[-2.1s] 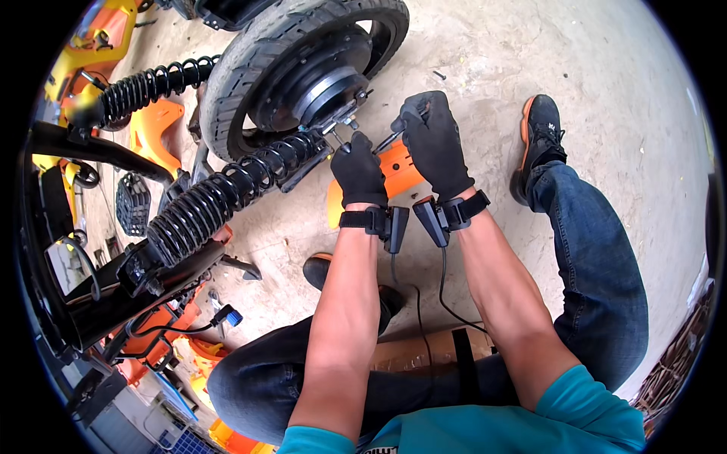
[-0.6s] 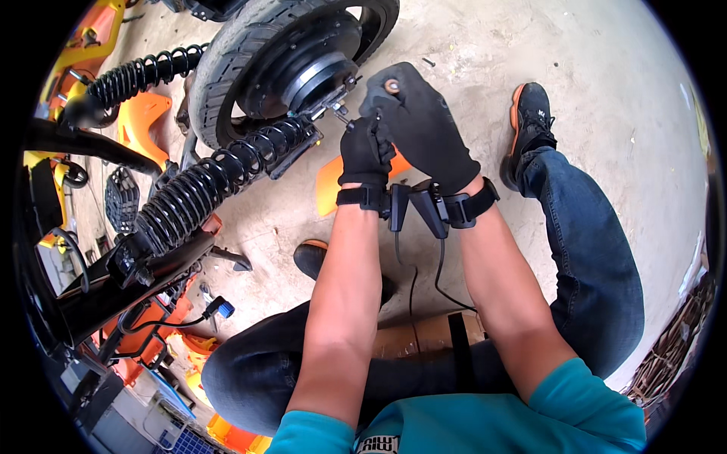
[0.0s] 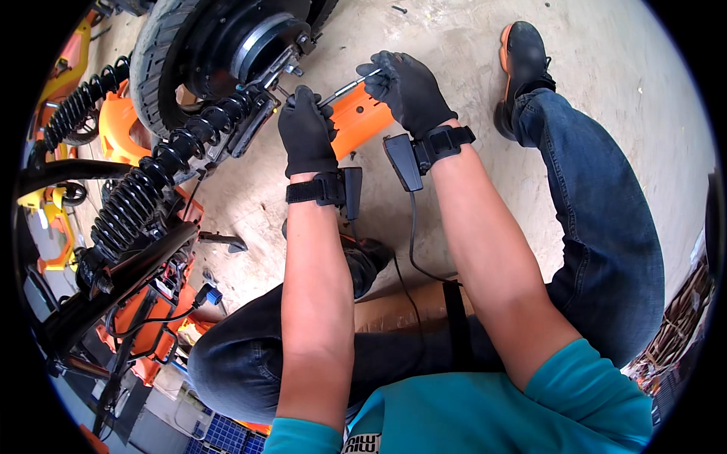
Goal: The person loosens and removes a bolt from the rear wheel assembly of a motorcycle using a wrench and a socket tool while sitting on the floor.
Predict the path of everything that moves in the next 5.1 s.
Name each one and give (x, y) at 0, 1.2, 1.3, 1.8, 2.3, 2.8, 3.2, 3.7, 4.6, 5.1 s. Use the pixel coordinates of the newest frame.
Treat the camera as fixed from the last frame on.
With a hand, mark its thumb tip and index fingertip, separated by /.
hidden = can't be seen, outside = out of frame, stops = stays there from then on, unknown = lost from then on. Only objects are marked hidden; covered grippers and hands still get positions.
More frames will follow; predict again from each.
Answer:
left hand: (302, 86)/(322, 97) (298, 86)/(317, 95) (296, 85)/(316, 91) (291, 91)/(318, 83) (289, 95)/(315, 80) (294, 92)/(317, 94) (299, 89)/(313, 97) (299, 94)/(313, 90) stops
right hand: (385, 57)/(373, 60) (371, 76)/(368, 73) (370, 88)/(370, 76) (378, 62)/(371, 61) (380, 60)/(378, 53) (382, 51)/(378, 48) (372, 80)/(368, 76) (383, 56)/(378, 54) (375, 46)/(371, 39) (247, 114)/(238, 99)

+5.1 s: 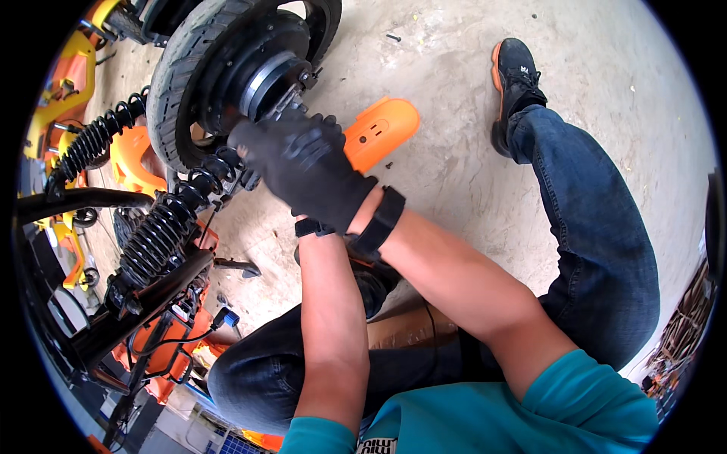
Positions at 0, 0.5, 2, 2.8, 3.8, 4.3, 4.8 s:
silver ratchet wrench: hidden hidden (341, 142) (344, 141) (346, 123) hidden hidden
socket bit tool: hidden hidden (288, 130) (289, 129) (289, 128) (291, 127) (301, 138)
left hand: (301, 132)/(317, 122) (304, 126)/(316, 119) (287, 134)/(304, 122) (287, 135)/(305, 121) (298, 134)/(308, 129) (304, 132)/(314, 128) (316, 141)/(322, 131)
right hand: (258, 153)/(249, 140) (257, 159)/(254, 151) (358, 147)/(363, 142) (359, 146)/(366, 145) (371, 100)/(372, 91) (328, 100)/(323, 79) (261, 174)/(252, 164)

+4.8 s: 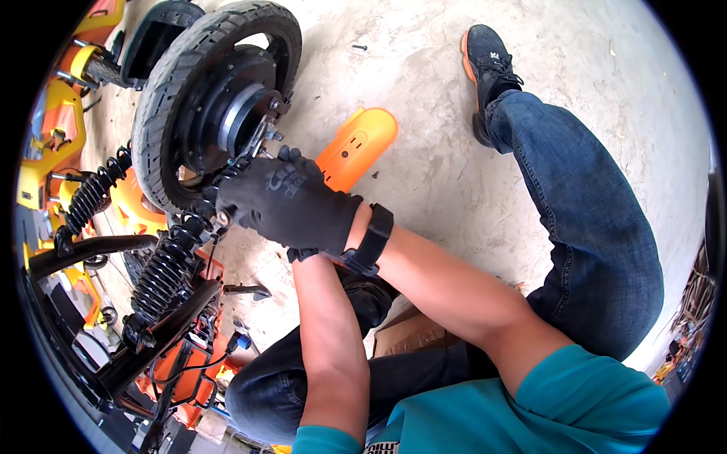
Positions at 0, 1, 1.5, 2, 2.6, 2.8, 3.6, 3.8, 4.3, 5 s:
socket bit tool: (277, 168) (301, 187) (282, 156) (270, 159) (277, 160) (274, 158) (277, 160) (277, 160) (277, 161) (270, 154)
left hand: (292, 168)/(297, 157) (294, 183)/(302, 177) (192, 276)/(182, 244) (189, 274)/(176, 248) (180, 263)/(183, 240) stops
right hand: (240, 213)/(231, 205) (307, 164)/(301, 181) (295, 158)/(293, 162) (280, 160)/(278, 163) (289, 154)/(281, 170) (284, 160)/(278, 162) (282, 146)/(276, 156) (281, 146)/(276, 160) (280, 150)/(277, 160) (285, 145)/(280, 152)

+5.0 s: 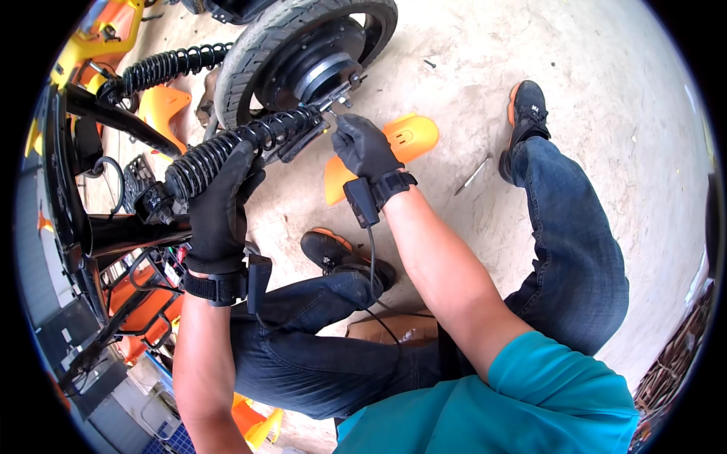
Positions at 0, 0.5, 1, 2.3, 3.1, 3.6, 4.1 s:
right hand: (351, 114)/(343, 118) (350, 114)/(343, 119) (348, 116)/(342, 123) (347, 119)/(342, 125) (349, 120)/(345, 123) (349, 121)/(345, 122) (339, 124)/(338, 124)

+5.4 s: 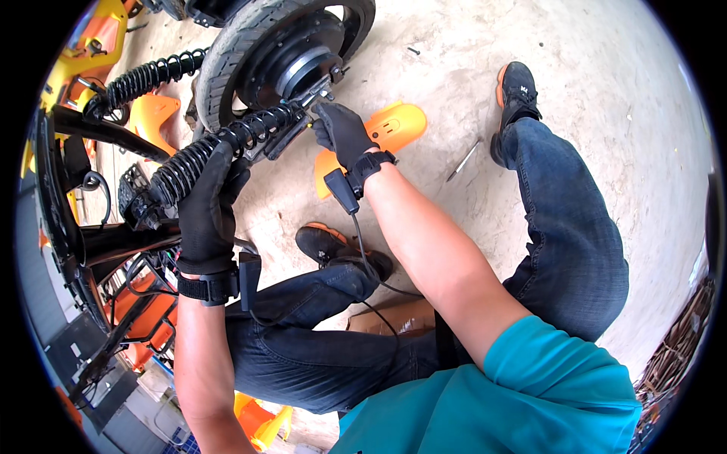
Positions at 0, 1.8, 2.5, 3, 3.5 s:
socket bit tool: (312, 108) hidden (398, 162) stops
left hand: (215, 165)/(226, 144) (325, 130)/(327, 121) (305, 148)/(297, 137) (315, 149)/(310, 145) (306, 155)/(302, 145)
right hand: (322, 105)/(316, 109) (354, 10)/(361, 0) (238, 394)/(200, 392) (202, 366)/(170, 360) (210, 400)/(185, 395)

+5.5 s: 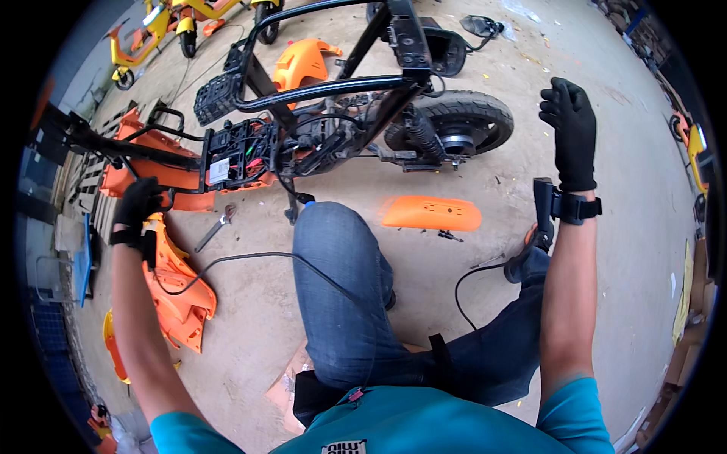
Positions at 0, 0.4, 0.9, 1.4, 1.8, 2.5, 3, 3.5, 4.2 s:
large adjustable wrench: (215, 229) (215, 229) (215, 229) (218, 234) (221, 235) (236, 256) (233, 230) (106, 162) (569, 108)
left hand: (152, 182)/(154, 184) (234, 257)/(227, 260) (239, 227)/(229, 223) (240, 224)/(230, 221) (238, 228)/(230, 225) (259, 256)/(252, 249) (241, 235)/(235, 228) (54, 118)/(72, 85) (511, 70)/(493, 23)
right hand: (559, 84)/(550, 82) (427, 63)/(420, 38) (404, 95)/(434, 75) (508, 134)/(516, 76) (379, 89)/(418, 72) (349, 112)/(380, 78) (339, 102)/(363, 83) (308, 167)/(324, 119) (566, 154)/(565, 151)

